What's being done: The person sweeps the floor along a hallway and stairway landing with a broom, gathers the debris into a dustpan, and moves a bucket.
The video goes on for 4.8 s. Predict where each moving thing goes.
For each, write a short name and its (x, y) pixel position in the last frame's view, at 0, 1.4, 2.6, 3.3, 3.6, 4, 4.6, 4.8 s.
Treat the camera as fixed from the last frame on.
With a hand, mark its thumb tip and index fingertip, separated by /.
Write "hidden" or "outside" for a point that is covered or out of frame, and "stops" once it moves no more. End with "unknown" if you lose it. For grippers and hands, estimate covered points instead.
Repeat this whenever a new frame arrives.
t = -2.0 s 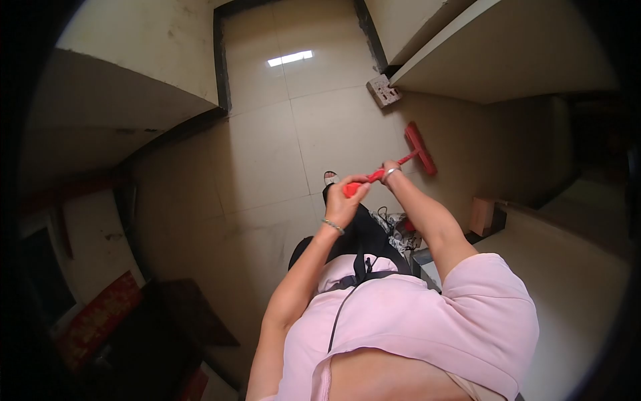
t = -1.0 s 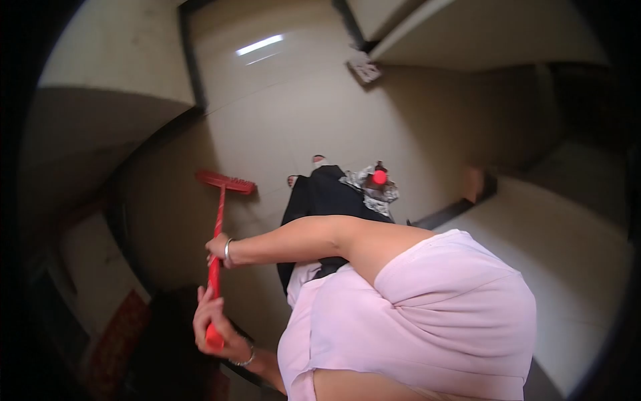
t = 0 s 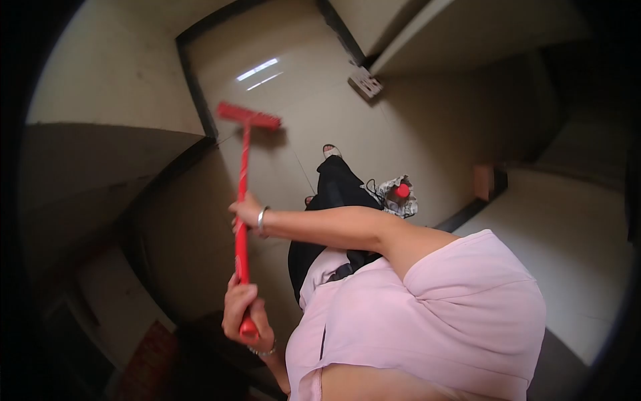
red broom: (243, 180) (209, 89) (128, 27) (94, 157) (94, 222) (78, 164) (159, 318) (195, 367)
left hand: (252, 297)/(253, 291) (136, 241)/(134, 228) (61, 91)/(63, 92) (64, 247)/(71, 248) (84, 342)/(87, 338) (69, 240)/(71, 243) outside outside
right hand: (232, 207)/(237, 200) (230, 117)/(231, 121) (162, 46)/(159, 54) (135, 170)/(147, 170) (146, 237)/(151, 234) (124, 160)/(125, 159) (218, 295)/(218, 293) (241, 339)/(240, 339)

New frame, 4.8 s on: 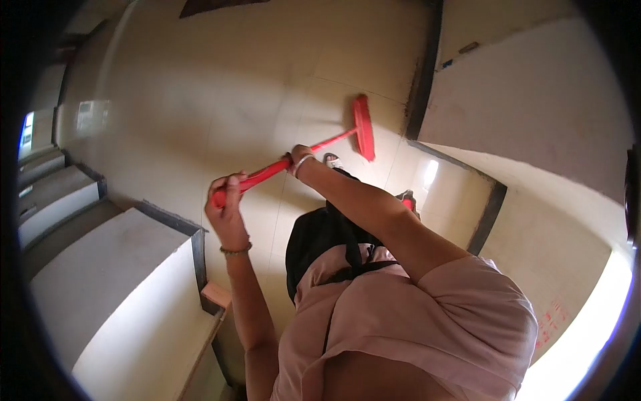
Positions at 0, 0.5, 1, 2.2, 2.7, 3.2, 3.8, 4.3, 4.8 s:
red broom: (319, 146) (316, 144) (187, 121) (120, 96) (75, 87) (127, 108) (72, 105) (66, 91) (131, 66)
left hand: (232, 180)/(236, 178) (211, 158)/(215, 153) (118, 159)/(119, 156) (73, 105)/(75, 103) (50, 115)/(51, 112) (91, 106)/(94, 105) (51, 115)/(52, 114) (43, 121)/(45, 118) (89, 85)/(94, 80)
right hand: (294, 150)/(295, 150) (302, 145)/(301, 145) (202, 122)/(201, 125) (142, 98)/(141, 97) (89, 88)/(90, 89) (159, 112)/(162, 112) (86, 103)/(85, 103) (71, 94)/(73, 93) (156, 75)/(153, 74)

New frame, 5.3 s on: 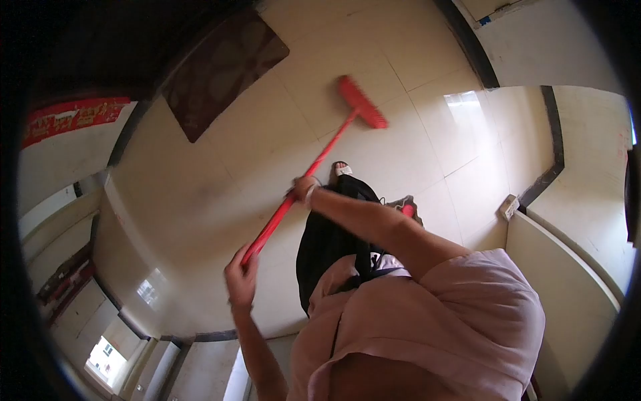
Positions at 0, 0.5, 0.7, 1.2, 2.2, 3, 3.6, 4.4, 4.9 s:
red broom: (319, 160) (250, 162) (363, 102) (489, 62) (417, 13) (313, 97) outside outside outside
left hand: (256, 253)/(251, 243) (189, 283)/(188, 265) (275, 179)/(276, 169) (465, 51)/(462, 48) (400, 36)/(390, 29) (268, 193)/(264, 188) outside outside outside
right hand: (296, 202)/(292, 193) (228, 188)/(232, 187) (336, 116)/(333, 116) (468, 71)/(465, 69) (392, 46)/(392, 48) (287, 141)/(291, 147) (377, 9)/(377, 11) outside (325, 20)/(325, 28)

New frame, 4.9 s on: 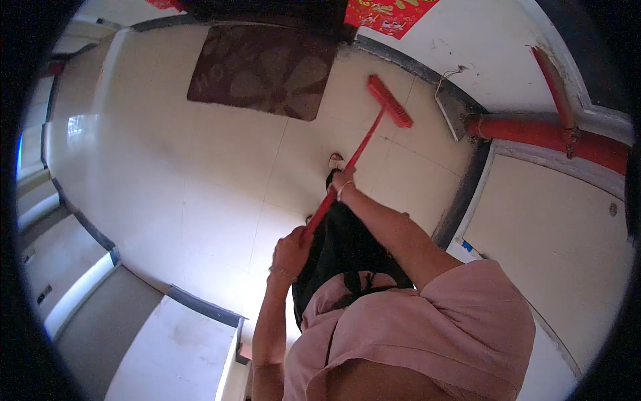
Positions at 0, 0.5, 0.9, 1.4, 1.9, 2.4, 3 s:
red broom: (356, 156) (318, 244) (308, 215) (226, 239) (204, 240) (101, 256) (171, 218)
left hand: (305, 236)/(302, 230) (274, 321)/(269, 307) (267, 295)/(262, 282) (175, 293)/(177, 288) (151, 257)/(156, 259) (83, 281)/(87, 279) (124, 231)/(127, 227)
right hand: (337, 169)/(330, 173) (311, 233)/(311, 233) (312, 209)/(311, 211) (232, 233)/(231, 233) (226, 212)/(225, 214) (111, 225)/(110, 228) (191, 183)/(192, 183)

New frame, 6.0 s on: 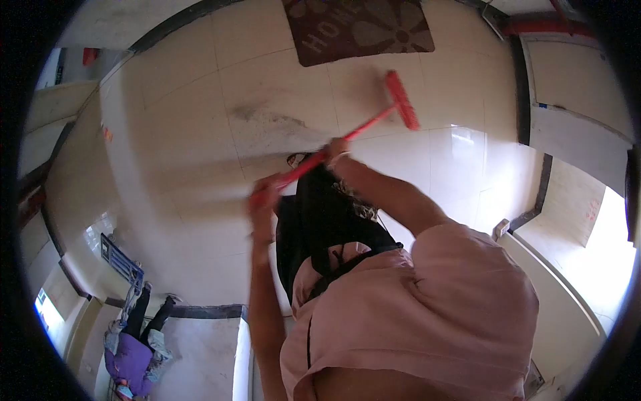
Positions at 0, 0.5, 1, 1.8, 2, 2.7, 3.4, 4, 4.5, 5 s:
red broom: (354, 133) (297, 154) (152, 161) (116, 152) (77, 148) (141, 170) (73, 166) (92, 184) (55, 216) (61, 188)
left hand: (278, 187)/(278, 178) (211, 191)/(215, 188) (89, 224)/(93, 217) (61, 166)/(64, 165) (32, 182)/(35, 178) (80, 208)/(81, 203) (37, 207)/(39, 201) (63, 203)/(66, 201) (44, 245)/(45, 244) (47, 213)/(48, 213)
right hand: (321, 157)/(331, 154) (281, 159)/(278, 159) (150, 168)/(150, 170) (123, 168)/(126, 164) (82, 153)/(84, 152) (177, 154)/(174, 156) (82, 164)/(84, 163) (110, 182)/(113, 180) (61, 213)/(62, 212) (74, 186)/(74, 186)

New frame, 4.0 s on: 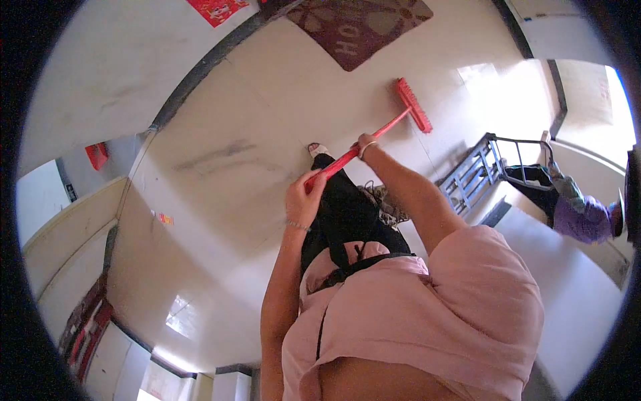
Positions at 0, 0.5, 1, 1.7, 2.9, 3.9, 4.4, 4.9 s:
red broom: (381, 132) (182, 284) (181, 226) (196, 139) (275, 257) (143, 227) (81, 237) (107, 308)
left hand: (315, 185)/(312, 183) (167, 356)/(168, 351) (157, 287)/(157, 285) (152, 185)/(156, 185) (259, 253)/(258, 247) (139, 206)/(137, 203) (79, 216)/(79, 213) (97, 286)/(96, 280)
right hand: (346, 157)/(347, 154) (185, 278)/(187, 276) (198, 224)/(197, 225) (211, 125)/(210, 128) (214, 265)/(224, 266) (87, 230)/(90, 231) (48, 243)/(48, 244) (58, 319)/(62, 325)

